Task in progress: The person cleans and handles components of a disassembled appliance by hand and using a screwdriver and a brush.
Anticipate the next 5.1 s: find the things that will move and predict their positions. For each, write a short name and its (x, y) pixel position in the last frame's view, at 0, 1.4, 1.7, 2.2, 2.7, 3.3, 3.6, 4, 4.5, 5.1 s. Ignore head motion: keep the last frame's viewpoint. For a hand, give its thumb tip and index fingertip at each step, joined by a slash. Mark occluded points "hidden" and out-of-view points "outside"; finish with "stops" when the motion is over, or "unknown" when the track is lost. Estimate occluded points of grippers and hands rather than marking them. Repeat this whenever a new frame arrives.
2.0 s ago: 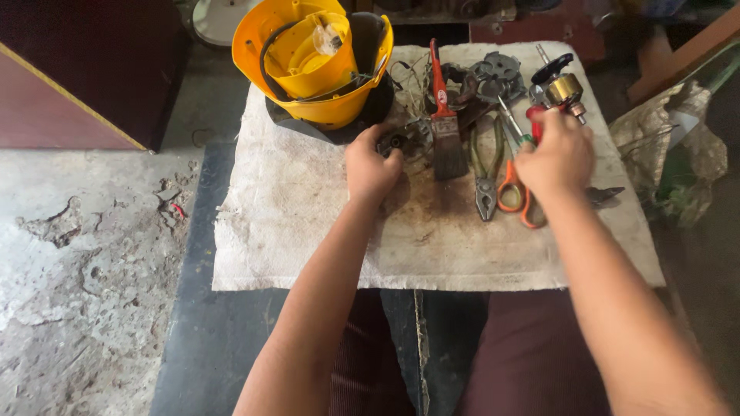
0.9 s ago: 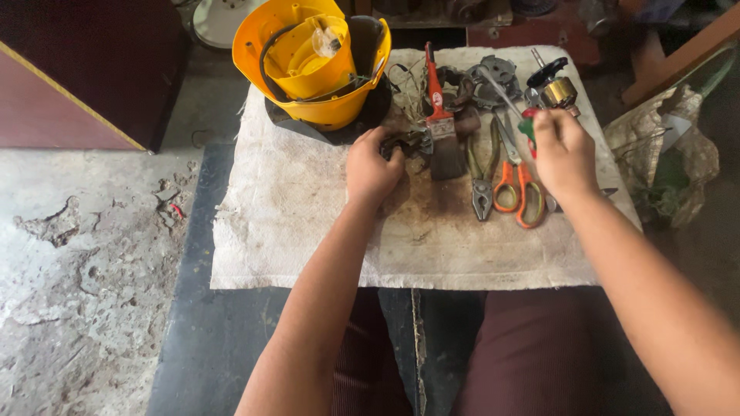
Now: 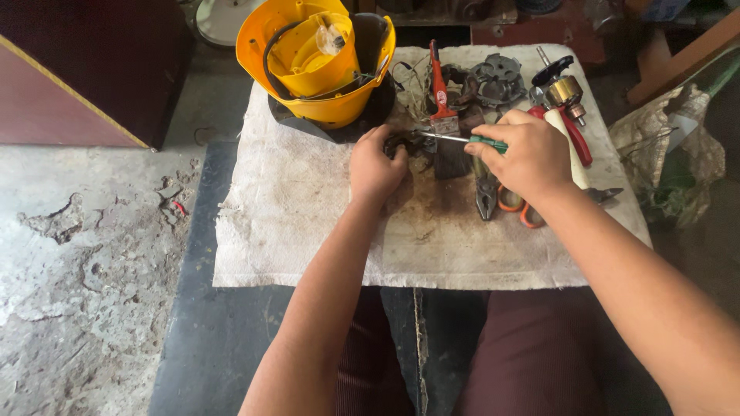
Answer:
green-handled screwdriver: (471, 140) (459, 138) (444, 136) (454, 138) (449, 140) (448, 139) (447, 134) (441, 136) (445, 135) (451, 137)
right hand: (466, 151)/(476, 133) (464, 151)/(471, 132) (466, 145)/(461, 140) (456, 149)/(475, 144) (451, 155)/(472, 150) (455, 151)/(472, 151) (465, 141)/(468, 134) (463, 143)/(459, 139) (449, 142)/(474, 140) (458, 150)/(465, 132)

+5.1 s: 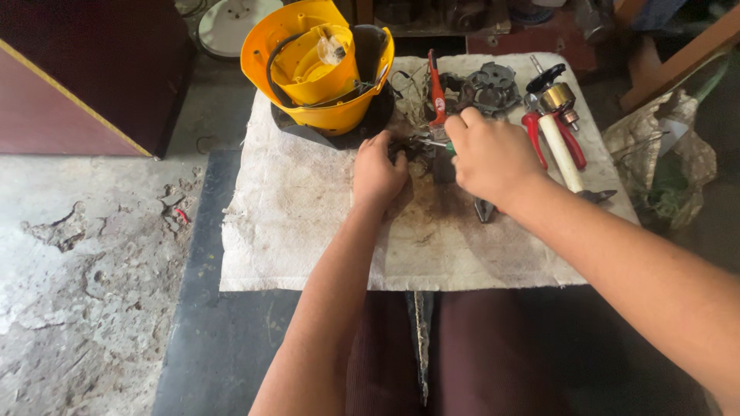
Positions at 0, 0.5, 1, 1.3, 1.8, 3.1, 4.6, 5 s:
right hand: (454, 158)/(460, 141) (442, 152)/(464, 145) (445, 156)/(464, 146) (444, 154)/(464, 147) (447, 166)/(452, 139) (460, 159)/(459, 151) (462, 161)/(459, 151) (456, 160)/(456, 158)

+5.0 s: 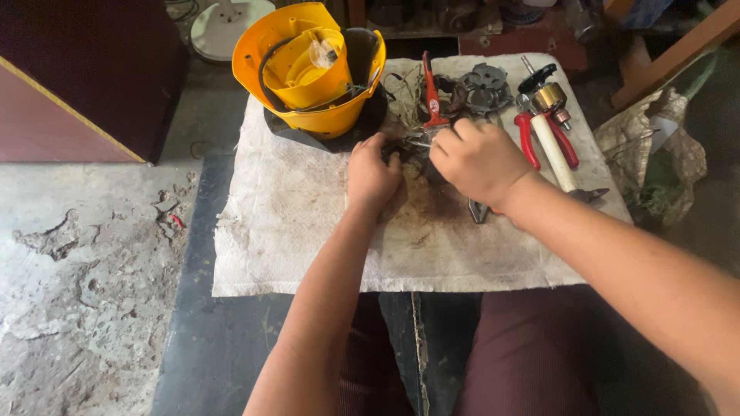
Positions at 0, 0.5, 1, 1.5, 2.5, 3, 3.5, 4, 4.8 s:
green-handled screwdriver: (428, 146) (430, 149) (473, 127) (518, 155) stops
left hand: (395, 156)/(390, 140) (394, 155)/(387, 142) (394, 146)/(389, 133) (405, 136)/(395, 134) (396, 143)/(393, 143) (393, 140)/(387, 142) (400, 142)/(391, 141) stops
right hand: (450, 160)/(450, 158) (453, 159)/(455, 157) (475, 140)/(483, 123) (461, 156)/(459, 142) (423, 175)/(425, 167) (429, 164)/(428, 160) (426, 154)/(425, 149) (410, 166)/(410, 160) (407, 173)/(403, 161)

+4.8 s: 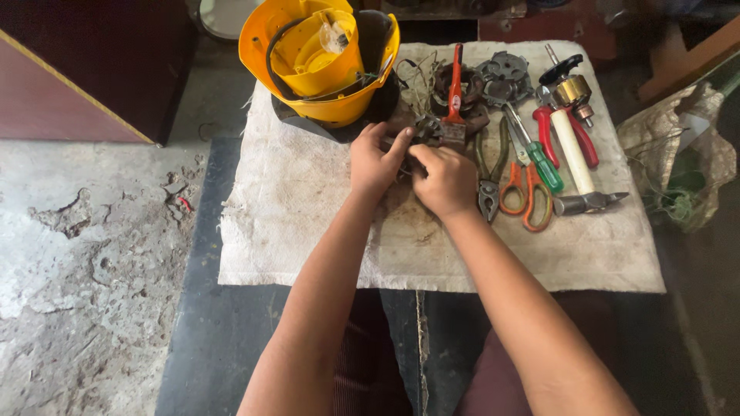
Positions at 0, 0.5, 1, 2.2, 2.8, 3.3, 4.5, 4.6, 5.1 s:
left hand: (410, 131)/(395, 134) (407, 133)/(399, 131) (387, 133)/(391, 123) (392, 124)/(388, 124) stops

